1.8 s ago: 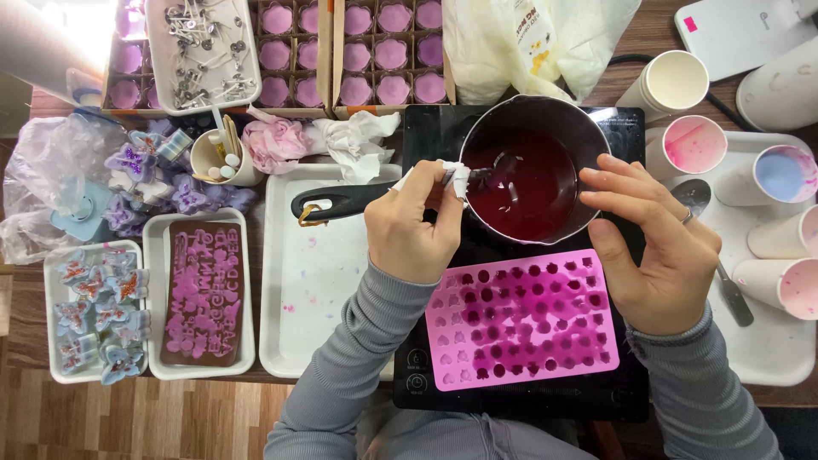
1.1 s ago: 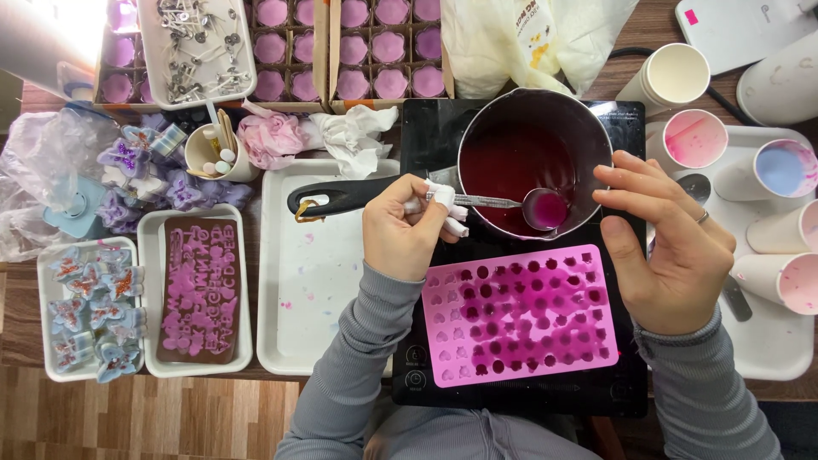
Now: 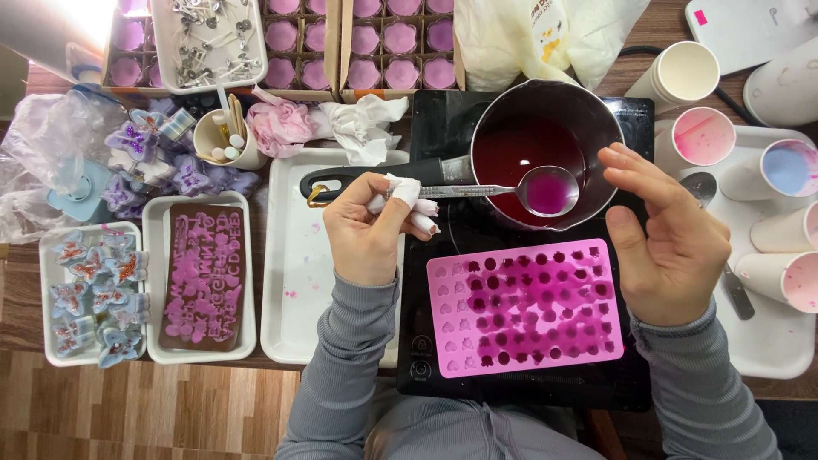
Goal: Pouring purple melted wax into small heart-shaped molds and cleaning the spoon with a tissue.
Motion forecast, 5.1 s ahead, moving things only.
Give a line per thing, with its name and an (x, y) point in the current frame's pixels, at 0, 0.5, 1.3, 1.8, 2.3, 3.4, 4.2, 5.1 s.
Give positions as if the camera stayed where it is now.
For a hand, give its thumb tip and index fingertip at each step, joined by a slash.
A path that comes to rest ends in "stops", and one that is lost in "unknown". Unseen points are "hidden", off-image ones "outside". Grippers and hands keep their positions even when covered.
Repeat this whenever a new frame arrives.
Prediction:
metal spoon: (492, 190) (485, 187) (429, 275) (418, 288) (418, 280) (418, 281) (418, 282) (407, 270)
small crumpled white tissue: (414, 207) (408, 204) (346, 294) (348, 307) (356, 301) (356, 300) (356, 301) (347, 292)
left hand: (407, 185)/(410, 196) (400, 184)/(401, 191) (341, 276)/(345, 279) (343, 292)/(348, 293) (352, 287)/(356, 286) (354, 288)/(359, 287) (353, 288)/(357, 287) (343, 280)/(347, 278)
right hand: (614, 204)/(615, 167) (607, 203)/(602, 158) (576, 262)/(566, 225) (531, 291)/(520, 258) (528, 293)/(516, 261) (533, 294)/(523, 262) stops

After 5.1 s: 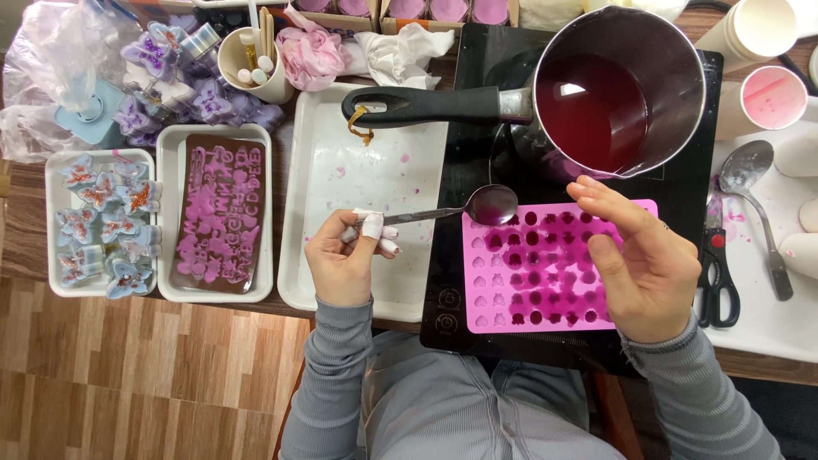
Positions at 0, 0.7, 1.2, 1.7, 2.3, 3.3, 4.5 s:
small crumpled white tissue: (377, 233) (378, 233) (380, 234) (383, 239) (370, 238) (386, 225) (392, 243)
left hand: (375, 219)/(378, 218) (378, 220)/(379, 216) (383, 222)/(383, 217) (384, 229)/(385, 224) (365, 222)/(368, 221) (386, 210)/(387, 206) (396, 237)/(395, 228)
right hand: (591, 235)/(589, 198) (593, 235)/(591, 195) (593, 233)/(591, 196) (595, 233)/(593, 196) (612, 232)/(613, 194) (676, 221)/(677, 182) (663, 216)/(666, 181)

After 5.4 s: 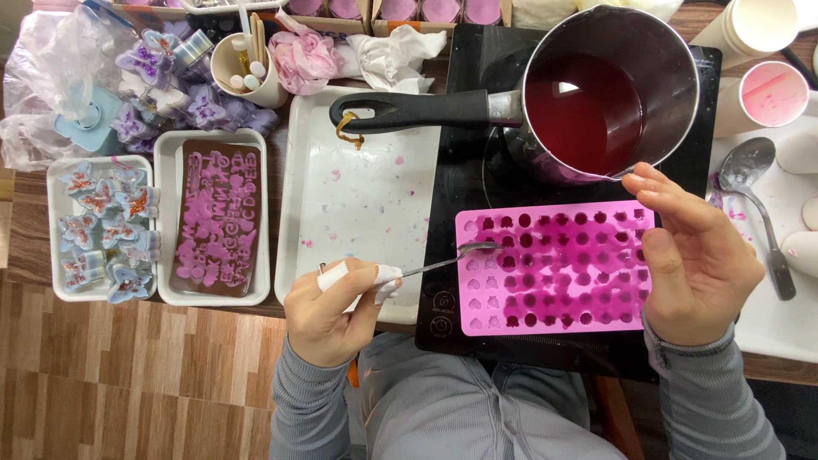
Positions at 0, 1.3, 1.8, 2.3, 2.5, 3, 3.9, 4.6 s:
metal spoon: (437, 264) (436, 240) (441, 234) (477, 210) (496, 191) (523, 123) (550, 119) (537, 142)
small crumpled white tissue: (385, 280) (376, 261) (363, 250) (388, 226) (406, 209) (459, 151) (505, 132) (456, 158)
left hand: (389, 274)/(388, 268) (380, 252)/(378, 247) (361, 235)/(362, 234) (387, 210)/(384, 214) (403, 194)/(400, 199) (458, 134)/(448, 139) (509, 118)/(503, 126) (456, 145)/(454, 152)
right hand: (653, 223)/(654, 188) (651, 220)/(654, 185) (655, 222)/(653, 186) (670, 217)/(668, 181) (686, 202)/(683, 163) (707, 153)/(710, 109) (715, 136)/(723, 89) (693, 144)/(691, 109)

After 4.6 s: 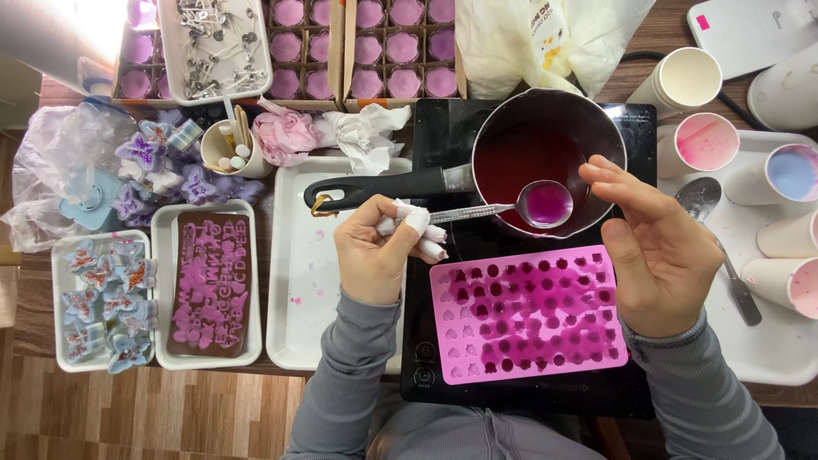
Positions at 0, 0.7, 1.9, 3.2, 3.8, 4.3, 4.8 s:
metal spoon: (488, 210) (473, 202) (425, 295) (413, 307) stops
small crumpled white tissue: (418, 226) (406, 226) (348, 314) (351, 320) stops
left hand: (417, 215)/(416, 221) (403, 210)/(402, 218) (343, 300)/(343, 302) (349, 310)/(348, 313) stops
right hand: (612, 217)/(605, 189) (611, 225)/(603, 183) (579, 282)/(570, 248) (548, 306)/(540, 273) (549, 310)/(542, 277) (547, 310)/(539, 279) (545, 313)/(536, 281)

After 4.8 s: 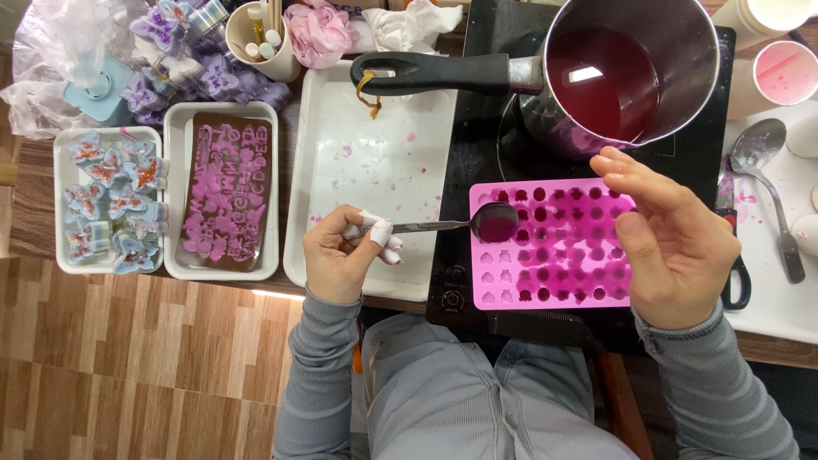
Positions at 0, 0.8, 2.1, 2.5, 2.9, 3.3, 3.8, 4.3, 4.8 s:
metal spoon: (446, 225) (445, 226) (443, 226) (445, 227) (443, 224) (446, 236) (447, 241) stops
small crumpled white tissue: (383, 238) (384, 238) (381, 238) (382, 239) (376, 234) (380, 242) (386, 248) (389, 255) (390, 257)
left hand: (383, 225)/(382, 226) (384, 226)/(382, 227) (380, 225)/(379, 226) (382, 226)/(381, 228) (378, 221)/(378, 223) (382, 231)/(380, 234) (389, 241)/(389, 237) (392, 247)/(391, 245) (395, 248)/(395, 247)
right hand: (623, 211)/(618, 174) (621, 209)/(618, 176) (621, 210)/(617, 177) (583, 224)/(577, 187) (569, 226)/(563, 190) stops

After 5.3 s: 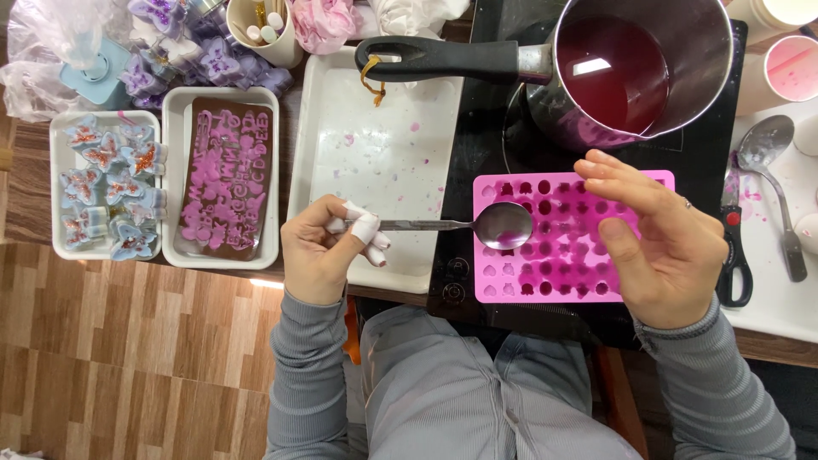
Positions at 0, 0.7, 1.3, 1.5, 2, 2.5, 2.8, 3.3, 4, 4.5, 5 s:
metal spoon: (449, 225) (484, 191) (532, 118) (539, 93) (565, 77) (584, 76) (592, 78) (555, 92) (506, 157) (470, 242) (455, 269)
small crumpled white tissue: (367, 233) (384, 201) (424, 135) (436, 117) (521, 100) (530, 90) (515, 98) (465, 113) (408, 176) (381, 260) (381, 281)
left hand: (368, 220)/(366, 224) (383, 182)/(379, 187) (422, 117)/(419, 119) (437, 100)/(434, 105) (525, 80)/(515, 87) (536, 75)/(531, 82) (516, 80)/(515, 86) (462, 95)/(461, 104) (406, 161)/(402, 160) (379, 241)/(381, 243) (380, 265)/(380, 267)
right hand: (603, 214)/(596, 180) (653, 193)/(651, 150) (714, 106)/(707, 51) (726, 79)/(719, 28) (757, 60)/(751, 14) (783, 62)/(776, 17) (787, 63)/(787, 8) (710, 85)/(711, 21) (679, 133)/(679, 74) (633, 216)/(625, 170) (604, 241)/(595, 198)

